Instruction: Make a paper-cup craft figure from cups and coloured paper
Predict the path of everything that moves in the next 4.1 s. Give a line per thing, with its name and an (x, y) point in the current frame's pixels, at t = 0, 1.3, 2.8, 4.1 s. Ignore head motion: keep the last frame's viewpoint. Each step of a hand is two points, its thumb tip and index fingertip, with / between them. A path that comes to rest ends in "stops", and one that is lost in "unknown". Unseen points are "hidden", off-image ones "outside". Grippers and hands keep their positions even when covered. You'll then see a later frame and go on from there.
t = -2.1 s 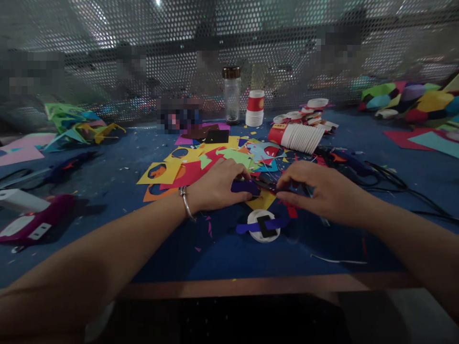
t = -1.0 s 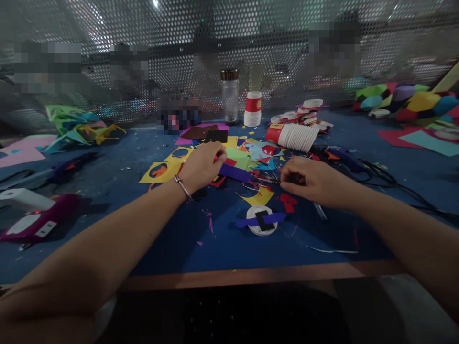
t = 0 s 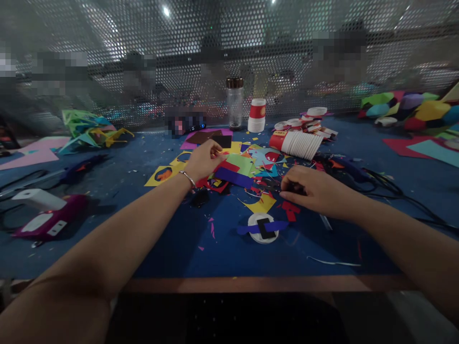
yellow paper offcut: hidden hidden (221, 153) (224, 139)
left hand: (222, 159)/(218, 156) (224, 164)/(229, 156) (202, 152)/(199, 154) (199, 122)/(202, 126)

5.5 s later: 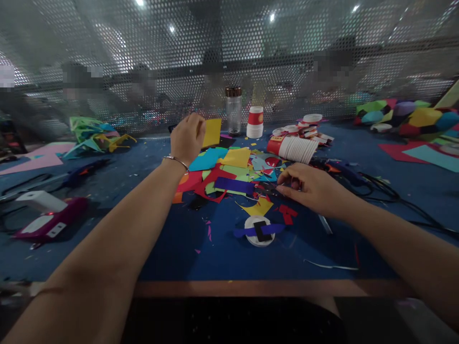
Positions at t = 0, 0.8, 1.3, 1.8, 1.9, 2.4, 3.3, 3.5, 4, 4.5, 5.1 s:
yellow paper square: (211, 133) (283, 153) (274, 166) (270, 181) (270, 183) (269, 183) (279, 253) stops
left hand: (204, 126)/(206, 129) (265, 163)/(257, 158) (269, 252)/(254, 220) (267, 215)/(264, 182) (270, 217)/(270, 181) (271, 205)/(272, 186) (250, 260)/(272, 251) (247, 218)/(259, 208) (270, 253)/(261, 202) (261, 245)/(264, 204) (266, 244)/(266, 209)
right hand: (278, 187)/(280, 188) (288, 162)/(300, 170) (279, 170)/(290, 177) (274, 178)/(287, 187) (273, 180)/(285, 189) (271, 183)/(284, 190) (279, 170)/(290, 186) (279, 174)/(288, 187) (275, 183)/(285, 194) (273, 185)/(286, 196) (307, 187)/(319, 194)

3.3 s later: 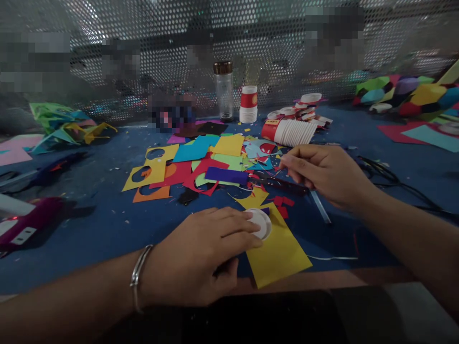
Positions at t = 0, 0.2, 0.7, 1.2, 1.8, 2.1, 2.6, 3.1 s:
left hand: (243, 257)/(267, 247) (239, 213)/(252, 202) (265, 247)/(255, 194) (256, 240)/(258, 195) (260, 239)/(260, 200) (277, 271)/(257, 198) (265, 249)/(262, 219) (276, 262)/(253, 212)
right hand: (275, 156)/(287, 174) (275, 161)/(284, 175) (270, 171)/(281, 183) (268, 173)/(282, 185) (304, 174)/(316, 181) (292, 178)/(299, 184) (280, 188)/(285, 190) (282, 187)/(288, 188)

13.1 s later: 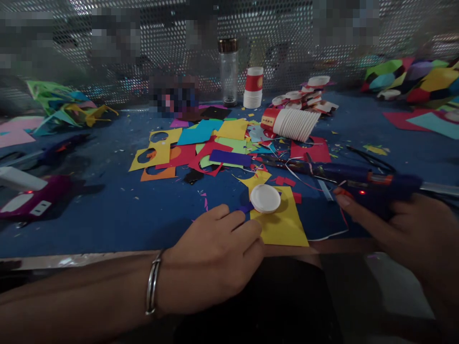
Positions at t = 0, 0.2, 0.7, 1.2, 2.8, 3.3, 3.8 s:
yellow paper square: (279, 218) (284, 219) (282, 219) (259, 220) (223, 212) (229, 213) (229, 215)
white cup base with blue strip: (265, 198) (265, 198) (265, 198) (259, 198) (237, 200) stops
blue hot glue gun: (373, 186) (374, 187) (375, 186) (369, 186) (360, 196) (322, 191) (312, 190)
left hand: (256, 244)/(250, 250) (272, 240)/(276, 231) (277, 244)/(267, 251) (229, 217)/(229, 214) (198, 193)/(209, 194) (240, 213)/(238, 199) (235, 213)/(238, 200)
right hand: (352, 196)/(337, 204) (339, 198)/(335, 202) (350, 197)/(341, 205) (347, 199)/(339, 209) (333, 209)/(325, 222) (305, 206)/(325, 237) (298, 203)/(317, 232)

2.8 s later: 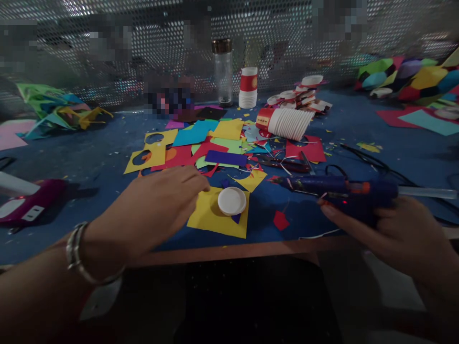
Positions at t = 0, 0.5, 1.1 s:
blue hot glue gun: (353, 194) (316, 189) (306, 189)
left hand: (192, 194)/(204, 195) (236, 213)/(233, 199) (230, 214)/(233, 200)
right hand: (327, 207)/(320, 220) (299, 205)/(320, 235) (293, 202)/(312, 230)

